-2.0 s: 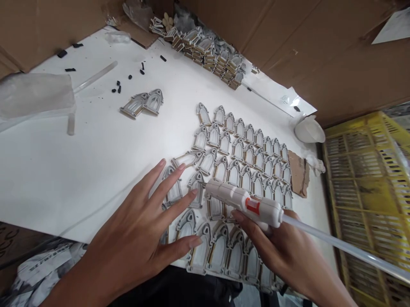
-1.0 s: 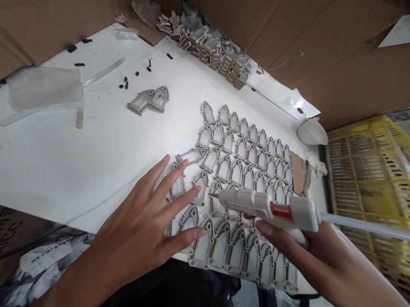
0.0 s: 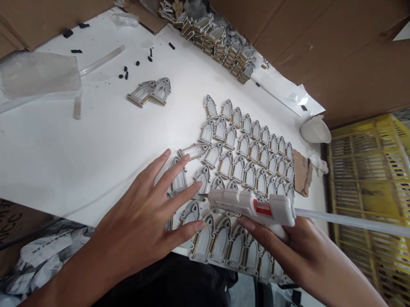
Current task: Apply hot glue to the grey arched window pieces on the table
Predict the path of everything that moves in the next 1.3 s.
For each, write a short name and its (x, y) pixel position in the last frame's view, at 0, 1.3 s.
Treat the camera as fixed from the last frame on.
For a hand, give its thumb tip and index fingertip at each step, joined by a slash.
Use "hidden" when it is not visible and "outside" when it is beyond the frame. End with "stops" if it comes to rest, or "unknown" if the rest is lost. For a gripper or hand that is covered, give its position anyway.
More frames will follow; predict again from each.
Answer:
left hand: (200, 225)/(201, 183) (186, 203)/(195, 172)

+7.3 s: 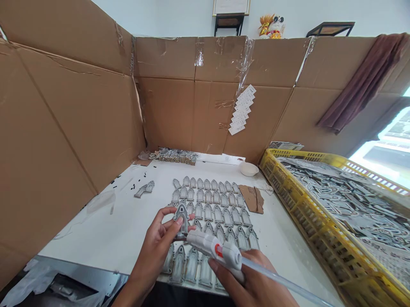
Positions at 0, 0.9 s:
white hot glue gun: (215, 248) (250, 235)
grey arched window piece: (181, 222) (152, 210)
left hand: (184, 216)/(177, 212) (158, 205)/(152, 204)
right hand: (214, 259)/(223, 277) (244, 245)/(253, 264)

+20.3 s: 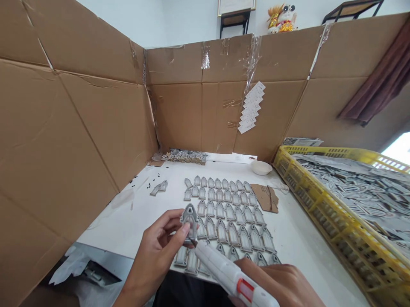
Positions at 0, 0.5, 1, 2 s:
white hot glue gun: hidden hidden (231, 271) (314, 262)
grey arched window piece: (189, 224) (190, 221) (192, 211) (215, 231)
left hand: (188, 221)/(190, 216) (189, 220)/(190, 215) (190, 215)/(191, 209) (198, 234)/(214, 225)

